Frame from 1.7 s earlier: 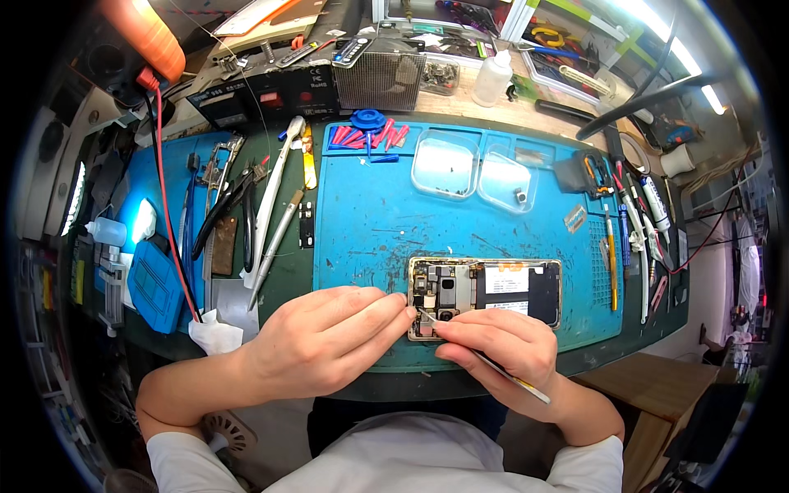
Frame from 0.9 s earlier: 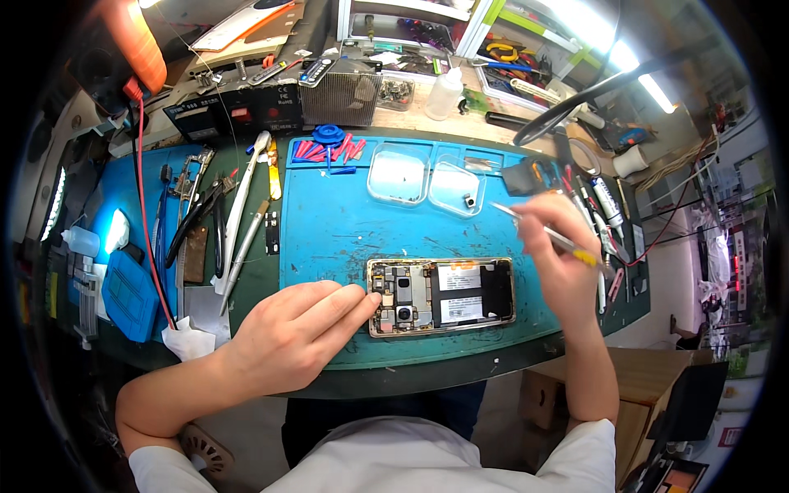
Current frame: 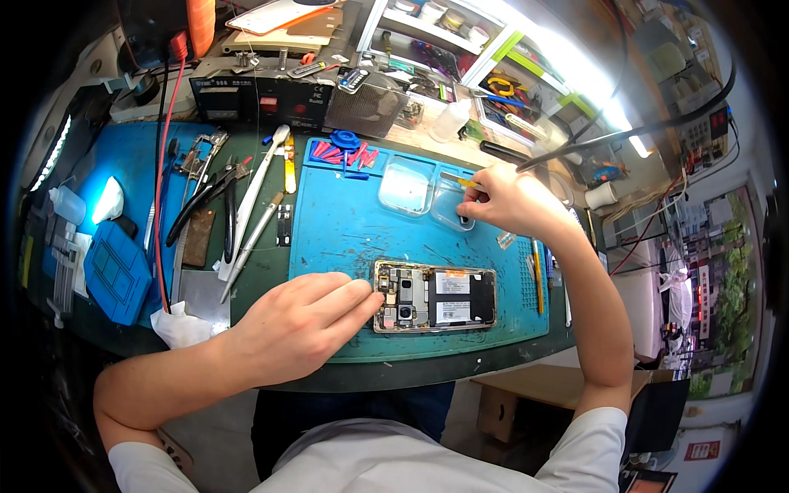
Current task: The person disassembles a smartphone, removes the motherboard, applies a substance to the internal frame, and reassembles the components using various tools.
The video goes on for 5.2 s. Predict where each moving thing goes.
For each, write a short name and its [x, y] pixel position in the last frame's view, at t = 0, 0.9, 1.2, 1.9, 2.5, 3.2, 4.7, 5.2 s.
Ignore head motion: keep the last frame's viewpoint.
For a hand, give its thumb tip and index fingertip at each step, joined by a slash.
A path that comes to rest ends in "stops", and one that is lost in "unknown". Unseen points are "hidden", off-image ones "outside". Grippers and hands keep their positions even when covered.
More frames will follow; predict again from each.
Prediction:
metal tweezers with yellow band: [471, 185] [478, 183] [473, 186] [438, 245] [445, 359] [420, 326] [457, 341] [454, 341]
small black camera module: [464, 219] [461, 217] [461, 220] [382, 293] [386, 316] hidden [392, 297] [392, 297]
left hand: [346, 326]/[371, 297] [346, 323]/[373, 296] [341, 321]/[374, 296] [371, 308]/[377, 276] [374, 318]/[387, 308] [362, 292]/[374, 259] [355, 340]/[385, 307] [357, 333]/[383, 305]
right hand: [463, 211]/[475, 201] [471, 212]/[477, 207] [469, 215]/[474, 210] [390, 288]/[393, 288] [403, 322]/[407, 314] [414, 308]/[422, 308] [416, 352]/[423, 325] [412, 351]/[418, 321]

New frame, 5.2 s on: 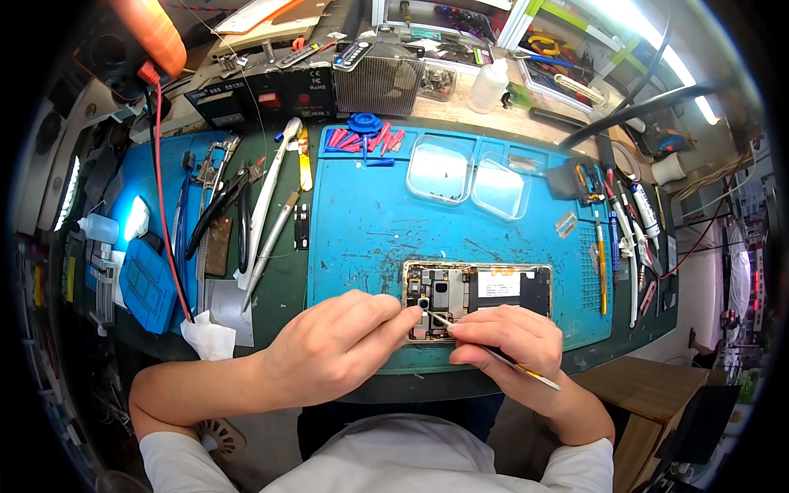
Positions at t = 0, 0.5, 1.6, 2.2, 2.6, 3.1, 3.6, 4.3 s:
metal tweezers with yellow band: [496, 352] [495, 355] [493, 356] [491, 357] [492, 358] [562, 344] [584, 322] [564, 306]
right hand: [448, 361]/[455, 329] [449, 364]/[454, 334] [448, 366]/[456, 339] [448, 361]/[455, 336] [446, 359]/[454, 339] [503, 344]/[516, 310] [568, 296]/[580, 276] [572, 292]/[569, 273]

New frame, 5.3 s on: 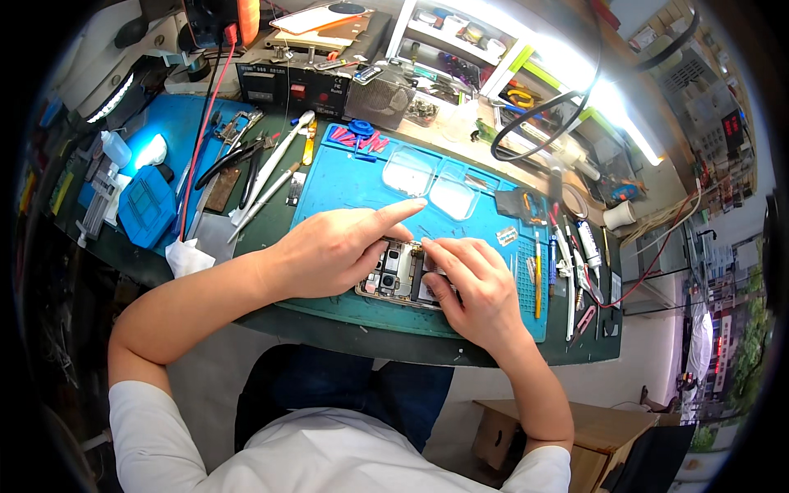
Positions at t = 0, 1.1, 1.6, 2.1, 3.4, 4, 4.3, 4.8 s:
gold-handled craft knife: [538, 274] [538, 274] [538, 274] [538, 274] [552, 276] [552, 251] [552, 243] [545, 247]
left hand: [376, 248]/[422, 202] [377, 290]/[437, 248] [385, 327]/[438, 268] [375, 312]/[430, 251] [363, 206]/[379, 177] [381, 266]/[385, 256] [366, 176]/[389, 130] [429, 41]/[423, 32]
right hand: [433, 276]/[429, 246] [420, 289]/[430, 257] [422, 286]/[429, 261] [501, 282]/[511, 262] [551, 262]/[547, 246] [524, 223]/[515, 211] [528, 208]/[517, 198] [519, 213]/[514, 206]

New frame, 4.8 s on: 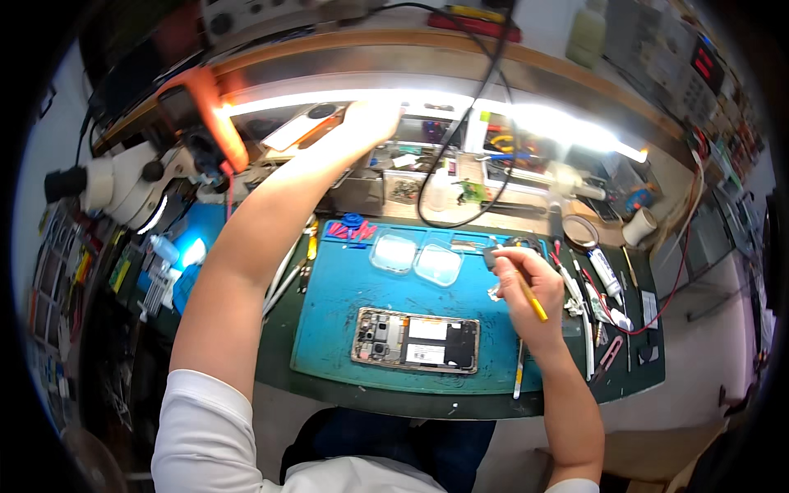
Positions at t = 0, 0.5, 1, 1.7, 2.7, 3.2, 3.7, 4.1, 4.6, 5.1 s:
gold-handled craft knife: [529, 292] [517, 288] [518, 284] [398, 380] [487, 313] [415, 320] [399, 305] [388, 312] [380, 314] [387, 311]
small jar of gray paste: hidden hidden hidden [417, 318] [402, 280] [371, 291] [374, 293] [374, 294] [374, 299] [373, 300]
left hand: [399, 116]/[393, 109] [399, 103]/[395, 92] [355, 146]/[368, 114] [408, 306]/[433, 317] [403, 301]/[420, 271] [369, 311]/[381, 273] [368, 309]/[382, 270] [369, 311]/[383, 273] [371, 318]/[383, 278] [372, 321]/[383, 280]
right hand: [499, 265]/[496, 258] [493, 265]/[496, 259] [500, 261]/[503, 250] [411, 296]/[411, 282] [479, 288]/[486, 267] [423, 327]/[421, 311] [410, 316]/[413, 300] [405, 316]/[400, 303] [398, 320]/[392, 305] [398, 319]/[394, 304]

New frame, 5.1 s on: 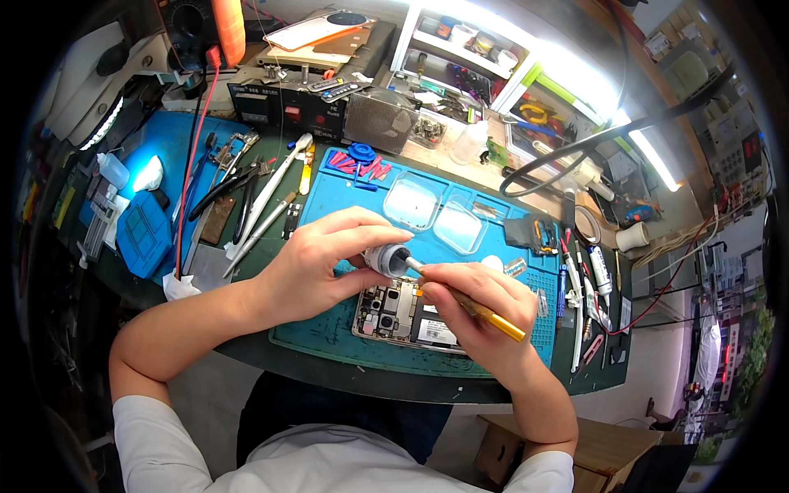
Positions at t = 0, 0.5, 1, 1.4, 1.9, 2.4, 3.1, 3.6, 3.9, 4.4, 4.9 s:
gold-handled craft knife: [466, 301] [470, 306] [510, 264] [496, 339] [547, 371] [586, 393] [543, 368] [419, 337] [422, 339] [467, 377] [464, 378]
small jar of gray paste: [388, 260] [389, 257] [379, 223] [366, 228] stops
black motherboard cover with foil flap: [531, 233] [531, 233] [531, 233] [531, 233] [531, 233] [540, 235] [452, 313] [350, 361] [329, 347] [297, 300] [301, 288]
left hand: [383, 285]/[411, 239] [378, 279]/[411, 235] [375, 249]/[386, 210] [360, 249]/[374, 199] [329, 224]/[358, 177] [531, 247]/[537, 219] [426, 316]/[438, 296] [327, 395]/[346, 277] [318, 392]/[324, 286] [304, 348]/[272, 236] [308, 335]/[278, 239]
right hand: [425, 291]/[428, 274] [429, 296]/[432, 279] [537, 262]/[499, 249] [506, 344]/[482, 326] [557, 388]/[545, 355] [592, 401]/[589, 375] [521, 365]/[536, 342] [381, 343]/[391, 316] [392, 342]/[404, 318] [453, 371]/[466, 353] [452, 367]/[463, 354]

